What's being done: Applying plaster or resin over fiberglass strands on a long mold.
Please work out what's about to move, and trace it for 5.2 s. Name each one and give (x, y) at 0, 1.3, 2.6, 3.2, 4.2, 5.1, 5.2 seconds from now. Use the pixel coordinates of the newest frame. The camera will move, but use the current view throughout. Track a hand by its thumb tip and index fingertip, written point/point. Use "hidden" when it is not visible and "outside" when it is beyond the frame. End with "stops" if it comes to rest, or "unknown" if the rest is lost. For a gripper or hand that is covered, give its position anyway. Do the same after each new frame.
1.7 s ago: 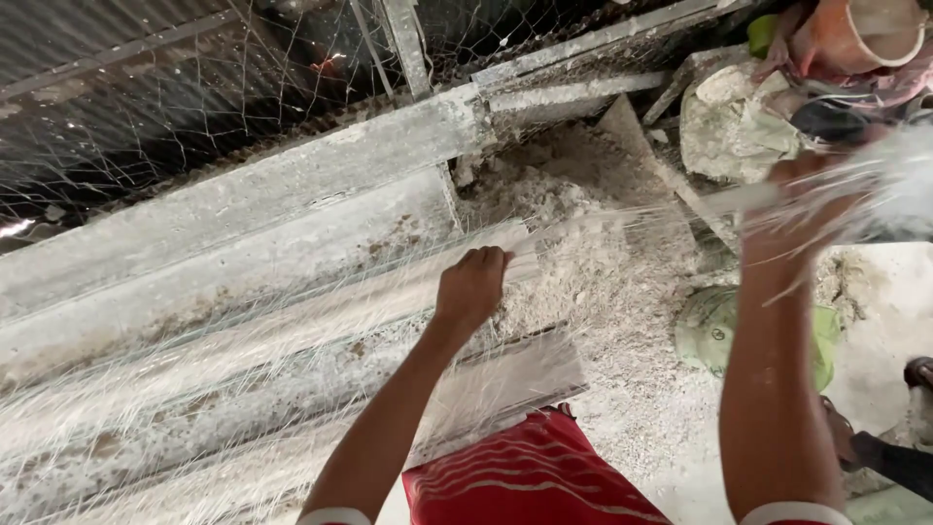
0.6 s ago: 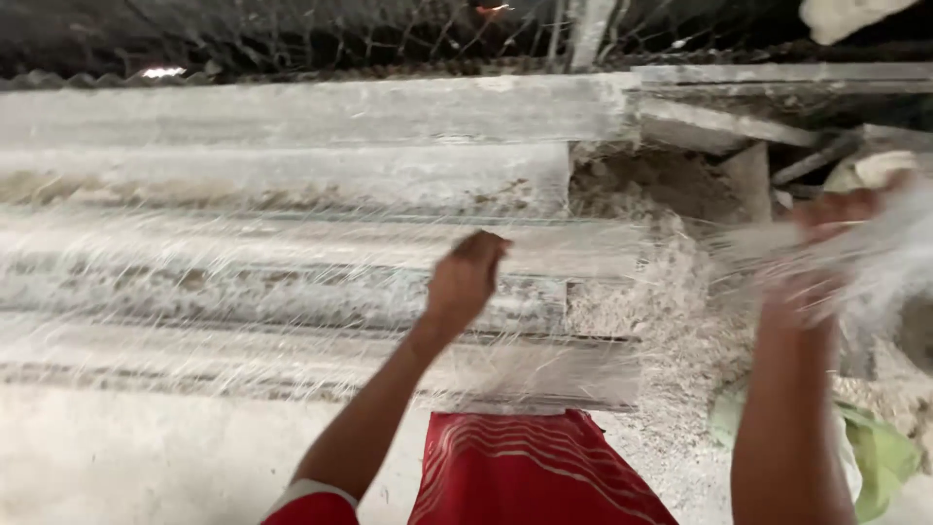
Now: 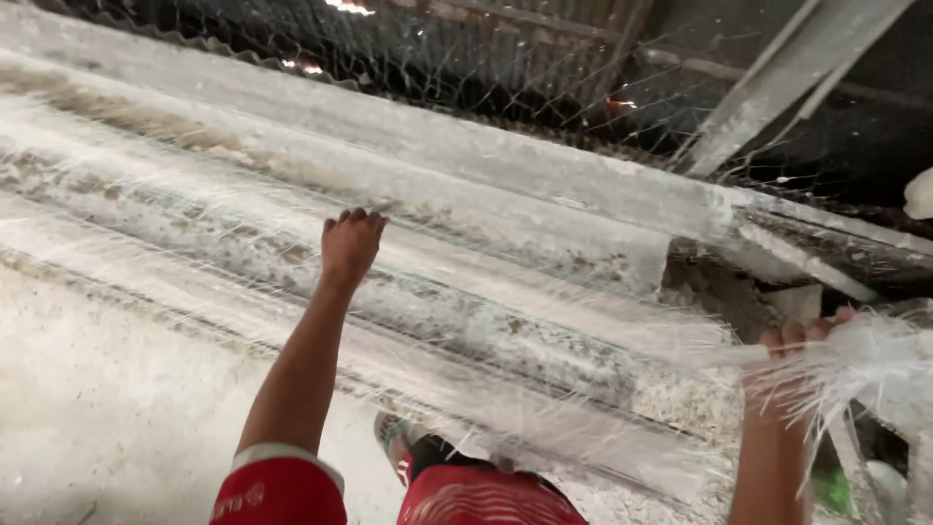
bundle of white fiberglass strands: (845, 360) (337, 212) outside outside outside hidden hidden
left hand: (384, 224)/(375, 228) (132, 199)/(118, 183) outside outside outside outside outside
right hand: (852, 340)/(829, 328) (347, 259)/(324, 248) outside outside outside outside outside

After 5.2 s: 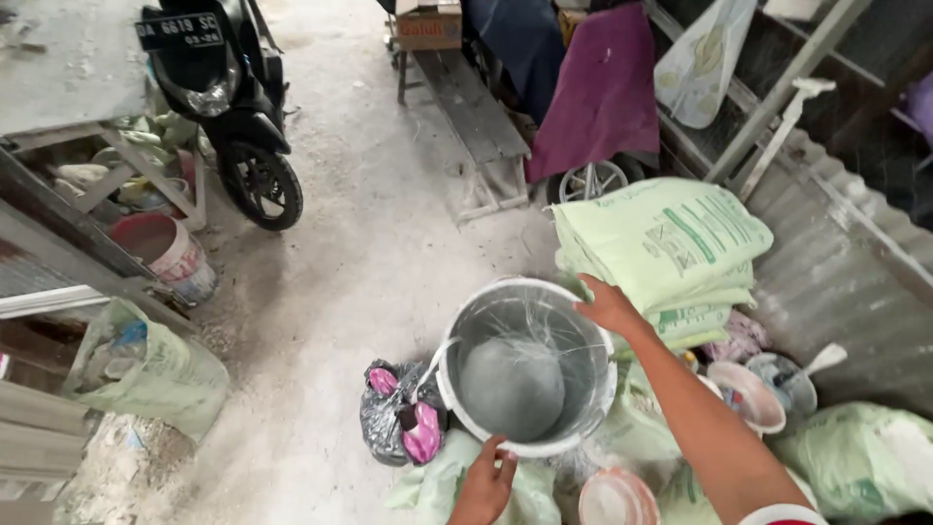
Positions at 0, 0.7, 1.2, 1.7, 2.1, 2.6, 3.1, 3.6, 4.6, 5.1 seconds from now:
left hand: (512, 458)/(503, 445) outside outside outside outside outside outside outside outside outside
right hand: (574, 309)/(583, 275) outside/(672, 504) outside outside outside outside outside outside outside outside

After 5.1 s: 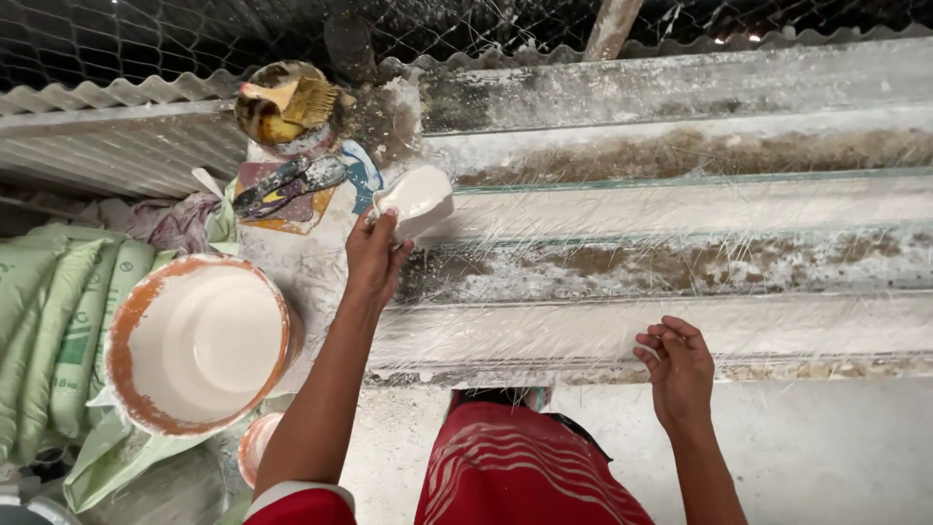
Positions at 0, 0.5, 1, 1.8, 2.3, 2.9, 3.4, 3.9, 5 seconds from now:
small white plastic scoop: (415, 201) (418, 213) (422, 215) (561, 188) (750, 173) outside outside outside outside
left hand: (389, 212)/(388, 203) (399, 219)/(391, 207) (408, 222)/(396, 207) (552, 193)/(540, 170) (737, 179)/(726, 152) outside outside outside outside
right hand: (669, 335)/(667, 322) (664, 348)/(662, 335) (661, 350)/(659, 337) (775, 370)/(775, 359) outside outside outside outside outside

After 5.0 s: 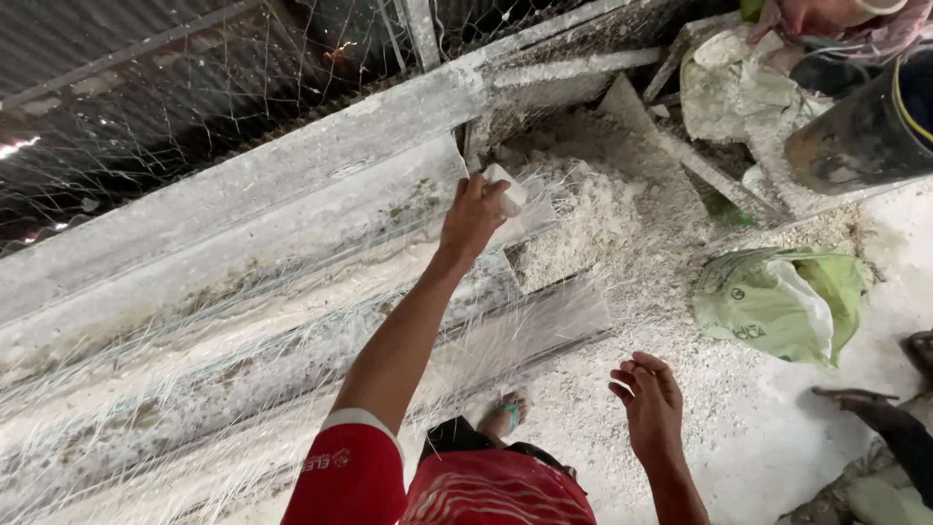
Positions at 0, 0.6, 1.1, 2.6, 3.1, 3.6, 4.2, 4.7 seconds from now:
small white plastic scoop: (503, 190) (495, 194) (275, 384) outside outside outside outside outside
left hand: (506, 220)/(507, 183) (499, 212)/(483, 180) (273, 406)/(257, 399) outside outside outside outside outside
right hand: (642, 371)/(638, 358) (620, 365)/(615, 352) (501, 351)/(494, 342) outside outside outside outside outside

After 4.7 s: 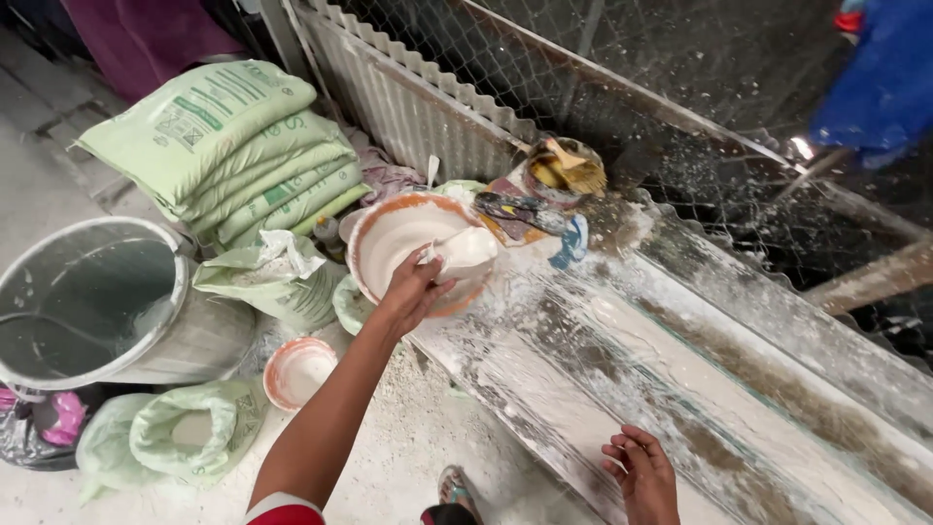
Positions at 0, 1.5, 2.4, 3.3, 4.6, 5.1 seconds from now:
small white plastic scoop: (464, 251) (512, 345) outside outside outside outside
left hand: (439, 259)/(439, 245) (498, 347)/(498, 324) outside/(793, 505) outside outside outside
right hand: (632, 440)/(625, 428) outside outside outside outside outside

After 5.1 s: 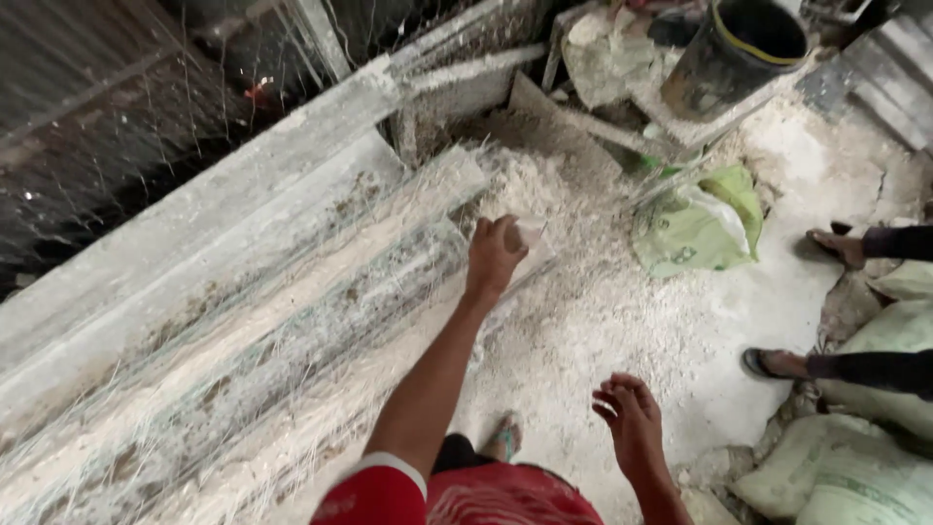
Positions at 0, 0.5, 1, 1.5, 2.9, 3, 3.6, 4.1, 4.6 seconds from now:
small white plastic scoop: (520, 233) (491, 257) (174, 516) outside outside outside outside outside hidden
left hand: (524, 251)/(515, 218) (499, 272)/(477, 246) (245, 496)/(197, 484) outside outside outside outside outside outside
right hand: (620, 387)/(616, 379) (590, 382)/(584, 375) (431, 402)/(426, 398) outside outside outside outside outside outside

